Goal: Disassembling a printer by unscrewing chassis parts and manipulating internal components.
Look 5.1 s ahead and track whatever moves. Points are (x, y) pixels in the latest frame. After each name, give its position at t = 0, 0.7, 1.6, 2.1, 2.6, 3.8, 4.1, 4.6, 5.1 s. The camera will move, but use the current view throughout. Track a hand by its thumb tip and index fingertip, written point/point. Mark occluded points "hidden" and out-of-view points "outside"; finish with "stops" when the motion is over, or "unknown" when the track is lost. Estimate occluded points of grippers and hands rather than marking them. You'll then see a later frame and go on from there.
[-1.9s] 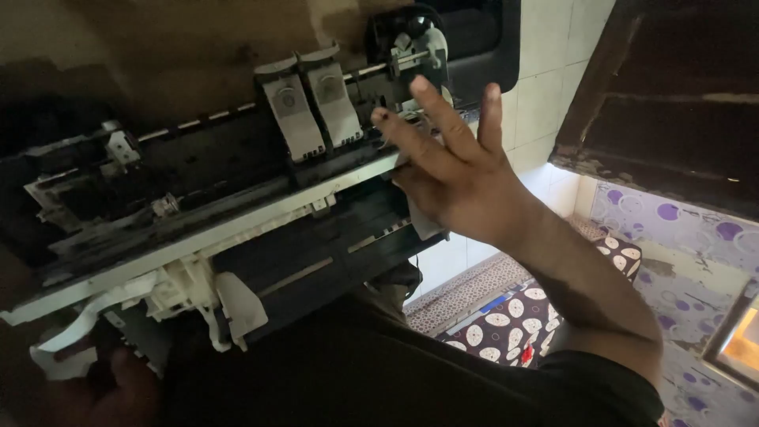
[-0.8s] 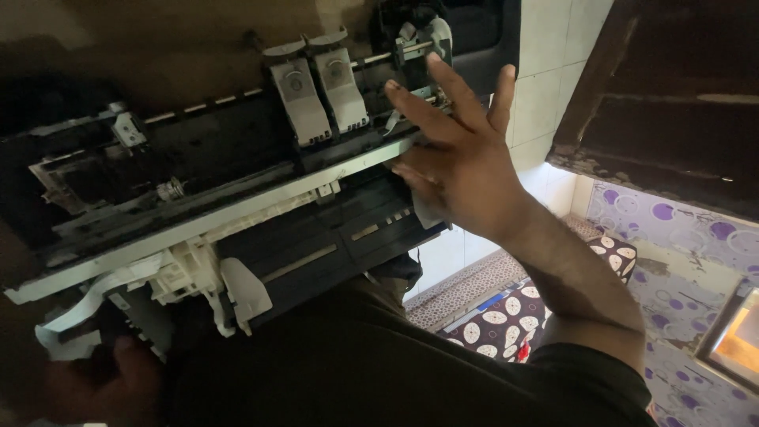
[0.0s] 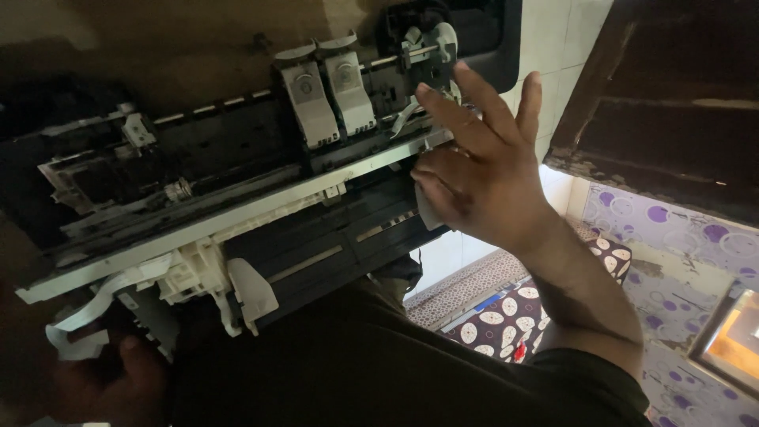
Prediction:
open printer chassis: (267, 193) (267, 193) (267, 193) (267, 193) (270, 196) (273, 199) (273, 198) (264, 194) (249, 202)
right hand: (411, 159)/(429, 179) (394, 158)/(412, 138) (398, 164)/(416, 118) (401, 169)/(430, 95) (394, 177)/(438, 105) (398, 171)/(447, 89) (400, 172)/(446, 84) (403, 166)/(426, 92) (402, 176)/(433, 88)

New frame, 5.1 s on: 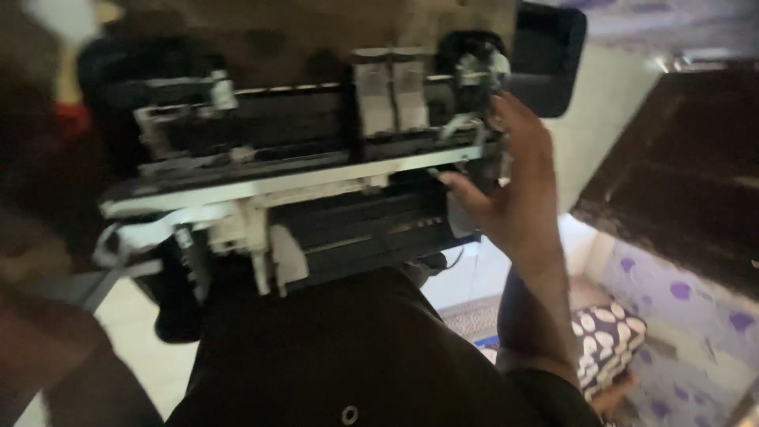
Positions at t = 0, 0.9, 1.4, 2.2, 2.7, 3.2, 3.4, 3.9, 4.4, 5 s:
thin metal wire spring: hidden hidden hidden (294, 274) (317, 278) hidden hidden hidden hidden hidden
left hand: (10, 265)/outside (41, 193)/outside (63, 130)/(54, 131) (267, 255)/(257, 263) (298, 252)/(289, 263) (128, 215)/(68, 196) (52, 247)/outside (79, 233)/(40, 228) (85, 227)/(46, 227) (85, 226)/(47, 218)
right hand: (443, 178)/(492, 99) (428, 201)/(477, 182) (427, 210)/(475, 183) (307, 291)/(321, 279) (331, 275)/(335, 280) (374, 204)/(373, 207) (353, 186)/(361, 198) (366, 173)/(377, 201) (376, 175)/(354, 157) (369, 164)/(389, 194)

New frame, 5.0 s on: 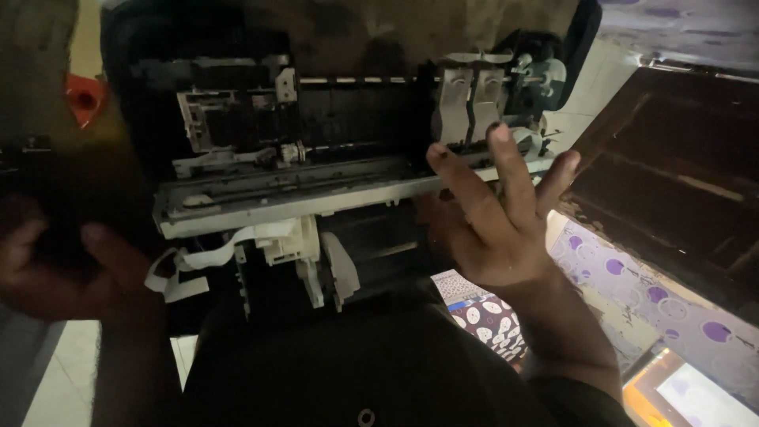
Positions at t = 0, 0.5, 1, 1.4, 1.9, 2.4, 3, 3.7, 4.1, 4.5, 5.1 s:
left hand: (87, 228)/(36, 217) (78, 230)/(23, 220) (84, 233)/(23, 222) (80, 229)/(25, 224) (79, 235)/(19, 230) (77, 236)/(22, 226) (84, 234)/(20, 221) (78, 234)/(20, 225) (82, 237)/(26, 219) (84, 230)/(32, 210) (98, 219)/(55, 208)
right hand: (423, 175)/(441, 209) (415, 182)/(422, 205) (432, 189)/(422, 203) (413, 177)/(411, 201) (425, 194)/(416, 209) (410, 177)/(414, 205) (421, 182)/(416, 200) (394, 190)/(396, 181) (398, 180)/(403, 158) (405, 178)/(406, 151) (419, 180)/(435, 179)

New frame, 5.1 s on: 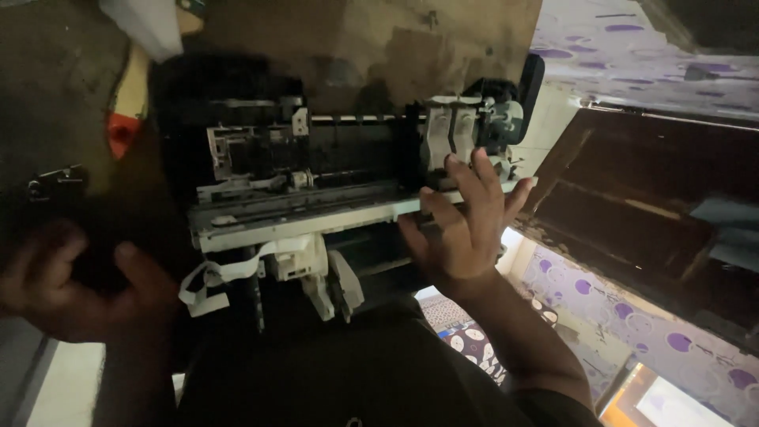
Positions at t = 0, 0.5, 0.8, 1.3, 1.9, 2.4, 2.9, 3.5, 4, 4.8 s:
thin metal wire spring: (36, 185) (36, 185) (36, 185) hidden hidden hidden hidden hidden (295, 309) (438, 266)
left hand: (115, 247)/(74, 236) (118, 248)/(76, 241) (113, 249)/(67, 238) (110, 254)/(68, 239) (87, 270)/(24, 252) (48, 200)/outside (33, 187)/(16, 173) (181, 288)/(192, 276) (291, 367)/(295, 358) (131, 221)/outside
right hand: (410, 203)/(425, 200) (406, 198)/(430, 193) (405, 202)/(426, 194) (406, 208)/(428, 177) (412, 268)/(458, 240) (418, 273)/(442, 252) (420, 275)/(444, 257) (431, 308)/(458, 291) (321, 382)/(324, 376) (450, 256)/(456, 261)

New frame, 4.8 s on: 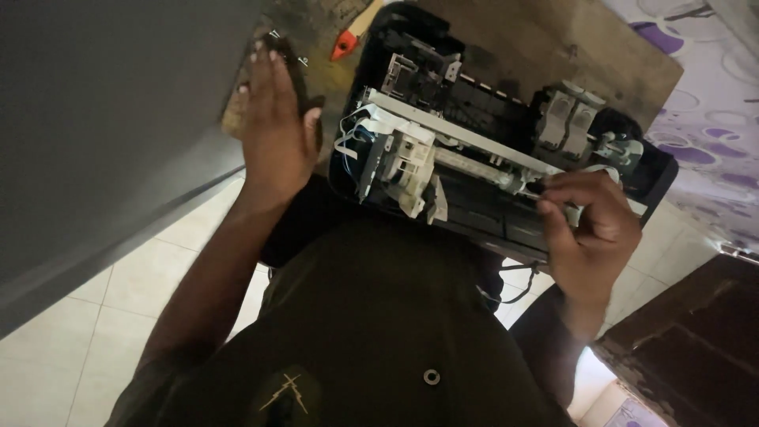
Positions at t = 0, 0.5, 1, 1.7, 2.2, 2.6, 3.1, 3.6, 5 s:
left hand: (316, 109)/(273, 55) (309, 55)/outside (276, 91)/(253, 51) (282, 89)/(259, 51) (284, 92)/(264, 54) (283, 90)/(259, 49) (283, 93)/(255, 51) (281, 89)/(257, 50) (285, 88)/(264, 50)
right hand: (543, 193)/(547, 199) (531, 196)/(538, 199) (523, 183)/(516, 184) (484, 157)/(487, 167) (476, 153)/(484, 164) (496, 154)/(493, 167) (481, 145)/(491, 166) (469, 139)/(475, 134) (488, 151)/(486, 171)

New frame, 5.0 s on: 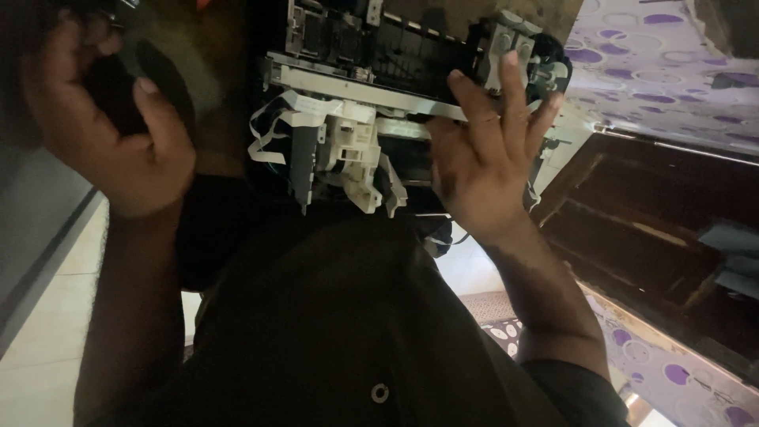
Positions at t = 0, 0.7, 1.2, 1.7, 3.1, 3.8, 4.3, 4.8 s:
left hand: (138, 79)/(74, 23) (136, 75)/(70, 17) (137, 76)/(83, 25) (141, 79)/(81, 25) (143, 74)/(87, 19) (144, 66)/(89, 10) (139, 64)/(85, 10) (139, 67)/(82, 10)
right hand: (433, 112)/(435, 136) (431, 109)/(439, 134) (425, 94)/(441, 110) (412, 98)/(428, 107) (412, 97)/(424, 109) (419, 99)/(438, 123) (419, 100)/(442, 123) (422, 94)/(424, 108)

